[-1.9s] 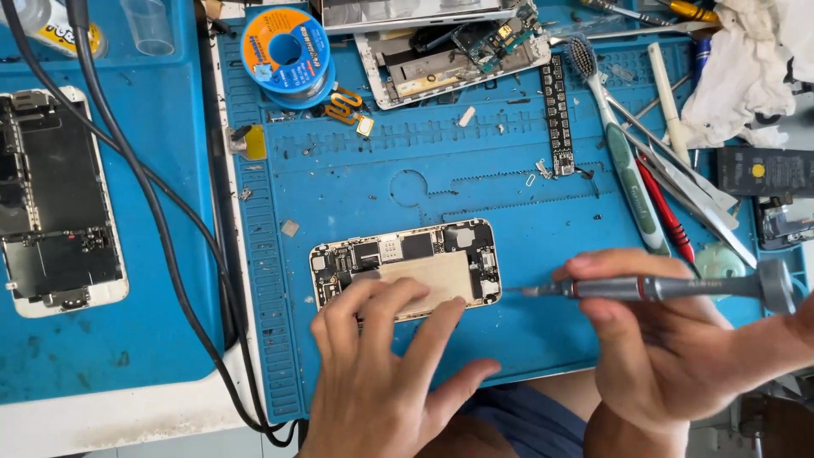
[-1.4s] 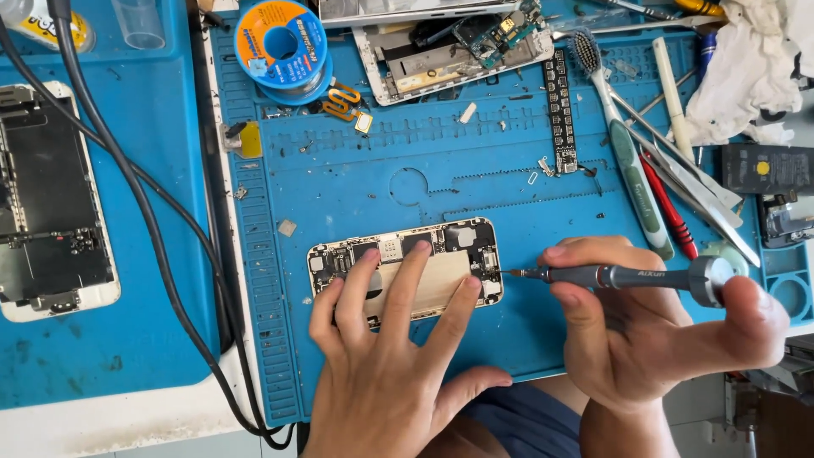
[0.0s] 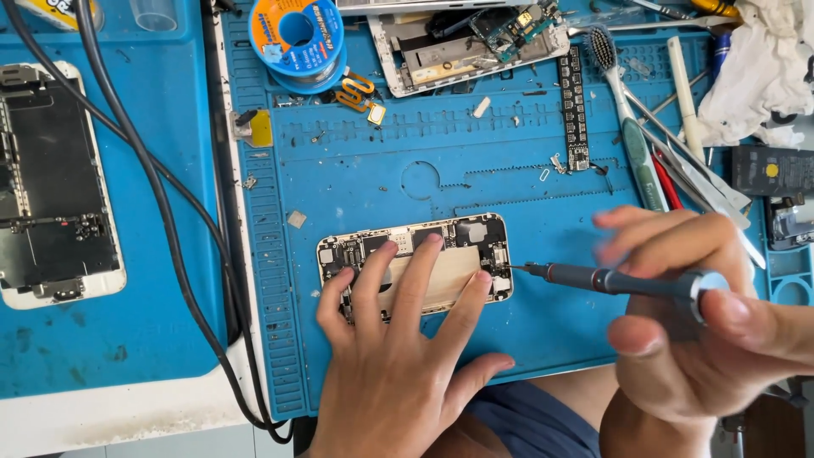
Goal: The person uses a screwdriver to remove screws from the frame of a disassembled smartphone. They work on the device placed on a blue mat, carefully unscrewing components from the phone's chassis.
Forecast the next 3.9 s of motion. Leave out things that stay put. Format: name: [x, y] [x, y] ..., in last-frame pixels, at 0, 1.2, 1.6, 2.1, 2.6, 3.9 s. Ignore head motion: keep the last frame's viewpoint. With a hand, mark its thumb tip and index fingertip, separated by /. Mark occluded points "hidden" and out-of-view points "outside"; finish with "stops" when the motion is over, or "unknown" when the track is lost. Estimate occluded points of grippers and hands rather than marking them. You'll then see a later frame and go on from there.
grey precision screwdriver: [617, 282] [661, 310] [564, 328] [543, 334] [587, 301] [587, 315]
left hand: [512, 362]/[484, 282] [415, 333]/[431, 336] [395, 348]/[421, 356] [407, 334]/[434, 325] [459, 349]/[446, 343] [457, 338]/[442, 341]
right hand: [634, 335]/[727, 312] [592, 314]/[794, 318] [520, 350]/[645, 318] [503, 355]/[613, 335] [549, 320]/[682, 267] [537, 329]/[665, 296]

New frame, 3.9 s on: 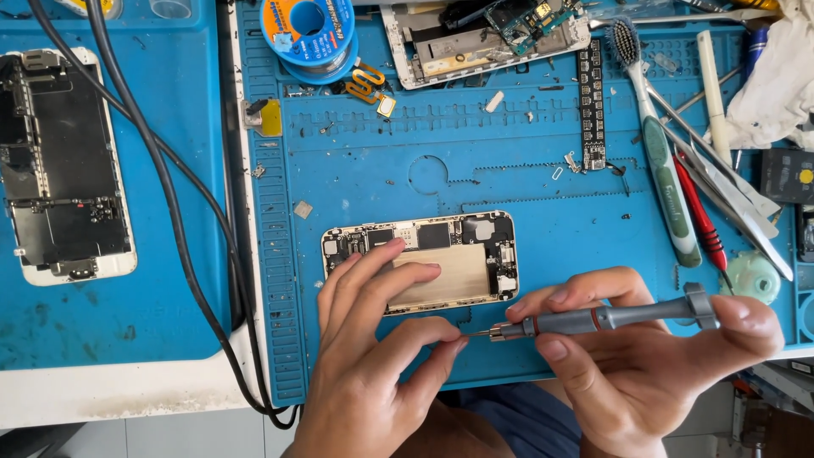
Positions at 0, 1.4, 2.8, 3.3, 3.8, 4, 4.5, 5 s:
grey precision screwdriver: [598, 319] [654, 291] [677, 295] [648, 290] [630, 288] [617, 285] [613, 276] [717, 306]
left hand: [463, 335]/[448, 337] [513, 375]/[499, 289] [511, 371]/[491, 284] [509, 371]/[494, 286] [512, 372]/[488, 285] stops
right hand: [545, 330]/[682, 303] [603, 283]/[781, 321] [614, 292]/[636, 269] [592, 285]/[739, 311] [595, 298]/[724, 320] [654, 279]/[739, 310] [633, 292]/[720, 306] [668, 301]/[704, 280]

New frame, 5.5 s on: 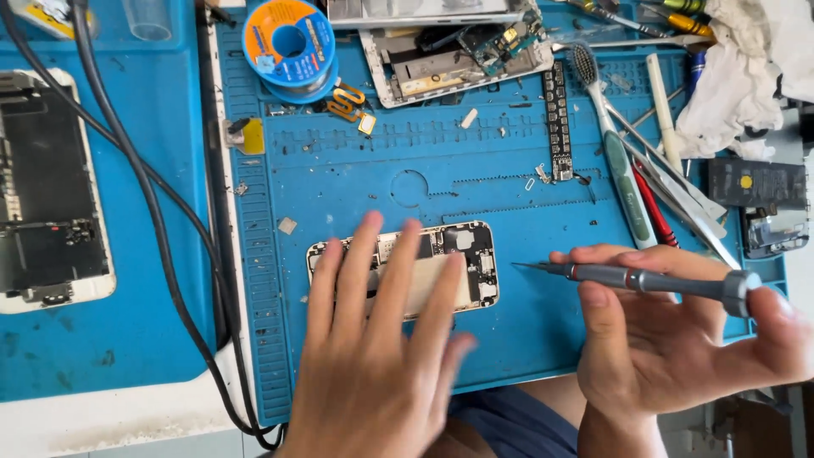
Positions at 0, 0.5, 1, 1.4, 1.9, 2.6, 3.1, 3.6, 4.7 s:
grey precision screwdriver: [636, 280] [688, 279] [689, 278] [689, 278] [684, 317] [634, 316] [635, 317] [655, 331] [721, 314]
opened gold smartphone chassis: [403, 274] [437, 296] [416, 295] [412, 360] [437, 360] [440, 359] [443, 361] [446, 362] [484, 390]
left hand: [468, 334]/[459, 261] [463, 269]/[474, 286] [471, 303]/[481, 307] [433, 365]/[400, 303] [451, 342]/[432, 254] [457, 339]/[437, 243] [458, 340]/[438, 244] [462, 341]/[449, 247] [497, 405]/[500, 295]
right hand: [596, 275]/[748, 300] [637, 273]/outside [637, 277]/outside [645, 274]/outside [633, 308]/outside [581, 309]/[766, 341] [589, 305]/[763, 357] [601, 319]/[769, 363] [725, 293]/outside

